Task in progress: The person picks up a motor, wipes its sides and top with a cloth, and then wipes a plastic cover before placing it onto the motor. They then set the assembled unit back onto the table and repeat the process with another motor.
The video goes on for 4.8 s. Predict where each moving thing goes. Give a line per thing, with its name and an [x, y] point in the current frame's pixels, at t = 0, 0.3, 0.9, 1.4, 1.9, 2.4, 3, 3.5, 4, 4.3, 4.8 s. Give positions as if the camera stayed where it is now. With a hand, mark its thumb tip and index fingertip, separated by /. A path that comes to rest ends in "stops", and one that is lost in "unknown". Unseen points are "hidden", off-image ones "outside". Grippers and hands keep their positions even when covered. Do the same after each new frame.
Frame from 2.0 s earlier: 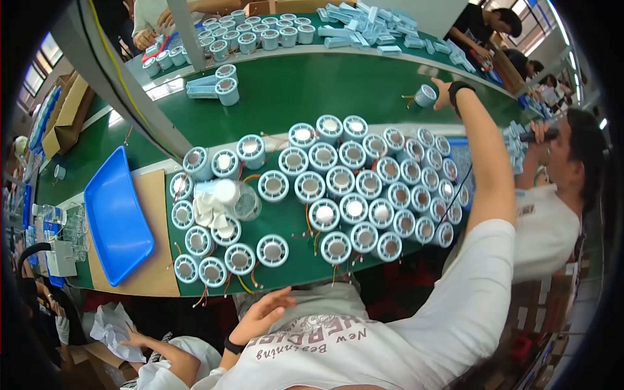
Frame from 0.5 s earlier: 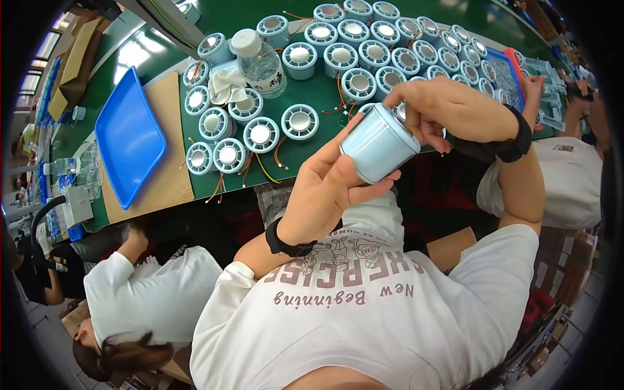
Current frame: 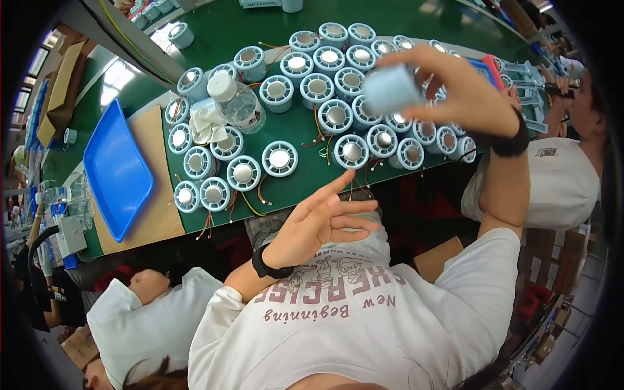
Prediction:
light blue cylindrical motor: [392, 90] [395, 16] [389, 28] [381, 31] stops
light blue cylindrical motor: [180, 35] [180, 35] [180, 35] [180, 35] [180, 35] [180, 35] outside [330, 143] [358, 166] [370, 165] [419, 20]
left hand: [328, 188]/[357, 177] [338, 205]/[355, 184] [324, 195]/[342, 174] [320, 193]/[336, 173] [320, 199]/[339, 183] [314, 206]/[333, 185] [296, 211]/[312, 185] [336, 190]/[308, 127] [317, 163]/[363, 166] [321, 165]/[374, 173] [322, 179]/[362, 177]
right hand: [409, 118]/[385, 68] [393, 22]/outside [386, 37]/[383, 25] [384, 41]/[378, 31] [374, 0]/outside [292, 7]/[248, 1] [314, 0]/outside [390, 155]/[347, 107] [408, 180]/[346, 113] [411, 181]/[351, 136] [411, 34]/[411, 14]

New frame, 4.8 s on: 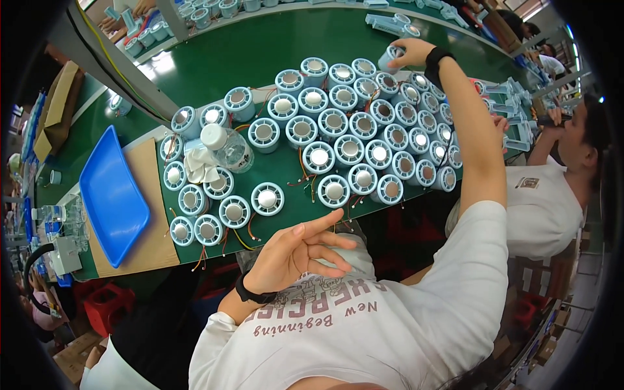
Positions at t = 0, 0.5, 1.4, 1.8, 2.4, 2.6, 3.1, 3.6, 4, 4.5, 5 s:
light blue cylindrical motor: [119, 103] [119, 103] [119, 103] [119, 103] [119, 103] [151, 80] [160, 69] [139, 285] [265, 253] [292, 237] [305, 237]
left hand: [300, 220]/[339, 214] [301, 212]/[337, 208] [292, 214]/[316, 205] [293, 244]/[316, 226] [254, 253]/[273, 230] [239, 257]/[256, 232] [234, 245]/[251, 221] [279, 259]/[260, 207] [311, 253]/[273, 198] [264, 226]/[309, 227] [273, 247]/[300, 218]
right hand: [389, 66]/[390, 44] [373, 62]/[380, 61] [374, 48]/[381, 46] [347, 28]/[353, 17] [223, 54]/[200, 38] [213, 65]/[183, 52] [244, 40]/[218, 42] [321, 121]/[271, 104] [317, 232]/[277, 201] [336, 235]/[270, 205] [347, 234]/[283, 214]

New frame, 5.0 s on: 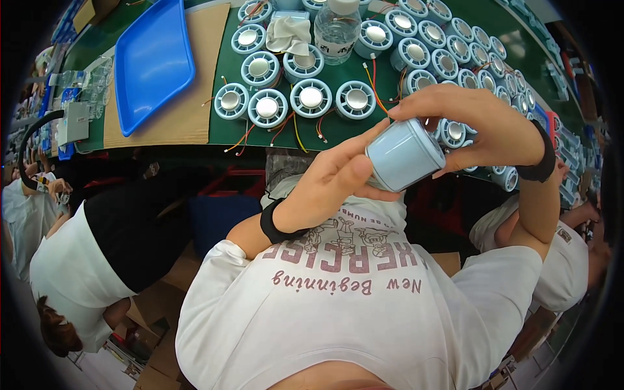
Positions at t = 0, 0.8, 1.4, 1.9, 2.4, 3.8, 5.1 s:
light blue cylindrical motor: [405, 154] [526, 69] [513, 59] [509, 62] [507, 55] stops
light blue cylindrical motor: [355, 100] [355, 100] [355, 100] [355, 100] [355, 100] [352, 98] [314, 134]
light blue cylindrical motor: [411, 55] [411, 55] [411, 55] [411, 55] [411, 55] [383, 69] [383, 76]
left hand: [370, 148]/[396, 133] [350, 181]/[368, 137] [362, 175]/[381, 145] [371, 172]/[387, 145] [362, 173]/[382, 148] [364, 113]/[371, 92] [288, 120]/[233, 76]
right hand: [441, 174]/[395, 115] [530, 101]/[530, 56] [510, 71]/[513, 51] [505, 76]/[504, 57] [492, 19]/[486, 6] [383, 91]/[373, 52] [312, 150]/[308, 103]

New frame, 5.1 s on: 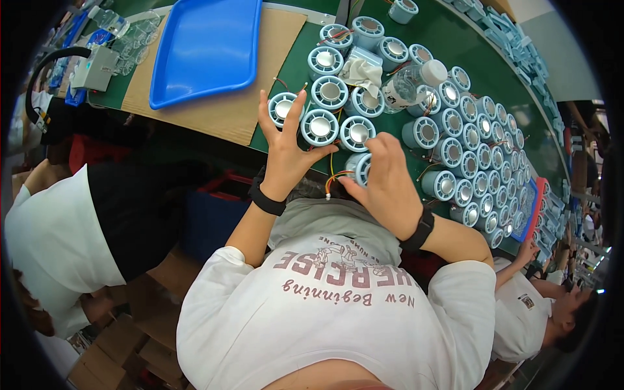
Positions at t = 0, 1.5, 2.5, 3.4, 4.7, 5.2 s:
light blue cylindrical motor: [403, 11] [442, 40] [460, 209] [516, 172] [507, 157] [507, 157]
left hand: [331, 147]/[303, 91] [369, 212]/[377, 179] [433, 205]/[439, 184] [431, 201]/[434, 221] [347, 235]/[342, 241] [343, 223]/[343, 222]
right hand: [349, 182]/[367, 141] [444, 55]/[434, 28] [486, 203]/[467, 164] [506, 174]/[523, 159] [347, 156]/[383, 133] [350, 173]/[390, 136]

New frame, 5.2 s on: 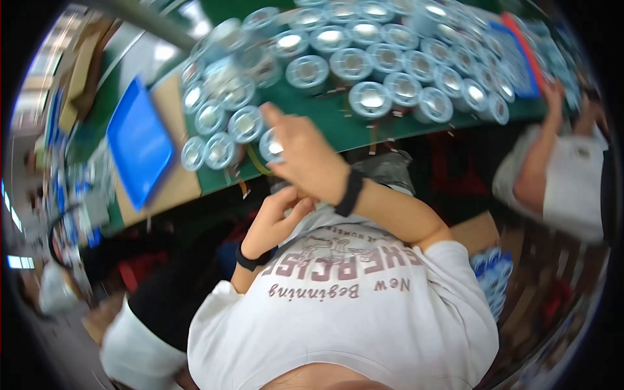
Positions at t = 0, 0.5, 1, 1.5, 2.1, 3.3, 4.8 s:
light blue cylindrical motor: [276, 146] [298, 183] [311, 188] [304, 185] [302, 196] [305, 195] [282, 83]
light blue cylindrical motor: [247, 124] [247, 124] [247, 124] [247, 124] [247, 124] [247, 124] [291, 186]
left hand: [305, 205]/[310, 203] [274, 205]/[299, 167] [327, 237]/[281, 163] [329, 217]/[217, 196] [336, 225]/[222, 230] [320, 213]/[283, 247] [253, 196]/[258, 140]
right hand: [273, 161]/[268, 108] [307, 202]/[272, 121] [330, 194]/[317, 137] [347, 196]/[314, 130] [338, 202]/[310, 120] [352, 221]/[312, 104] [319, 202]/[282, 139]

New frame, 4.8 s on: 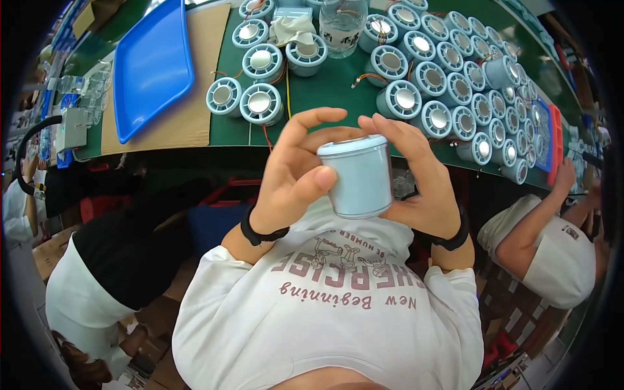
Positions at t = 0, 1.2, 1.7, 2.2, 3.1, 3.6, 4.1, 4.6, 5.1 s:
light blue cylindrical motor: [357, 175] [368, 162] [370, 158] [376, 168] [389, 179] [382, 175] [373, 165] [324, 99] [301, 92]
left hand: [328, 174]/[337, 109] [363, 212]/[324, 107] [359, 191]/[325, 102] [366, 196]/[342, 102] [379, 210]/[374, 133] [387, 203]/[385, 135] [353, 188]/[363, 134] [269, 126]/[245, 96] [273, 123]/[237, 99]
right hand: [369, 202]/[375, 123] [369, 195]/[383, 128] [366, 186]/[379, 125] [374, 206]/[397, 135] [384, 237]/[428, 133] [370, 235]/[421, 117] [385, 219]/[398, 132] [321, 122]/[333, 69] [323, 124]/[327, 74]

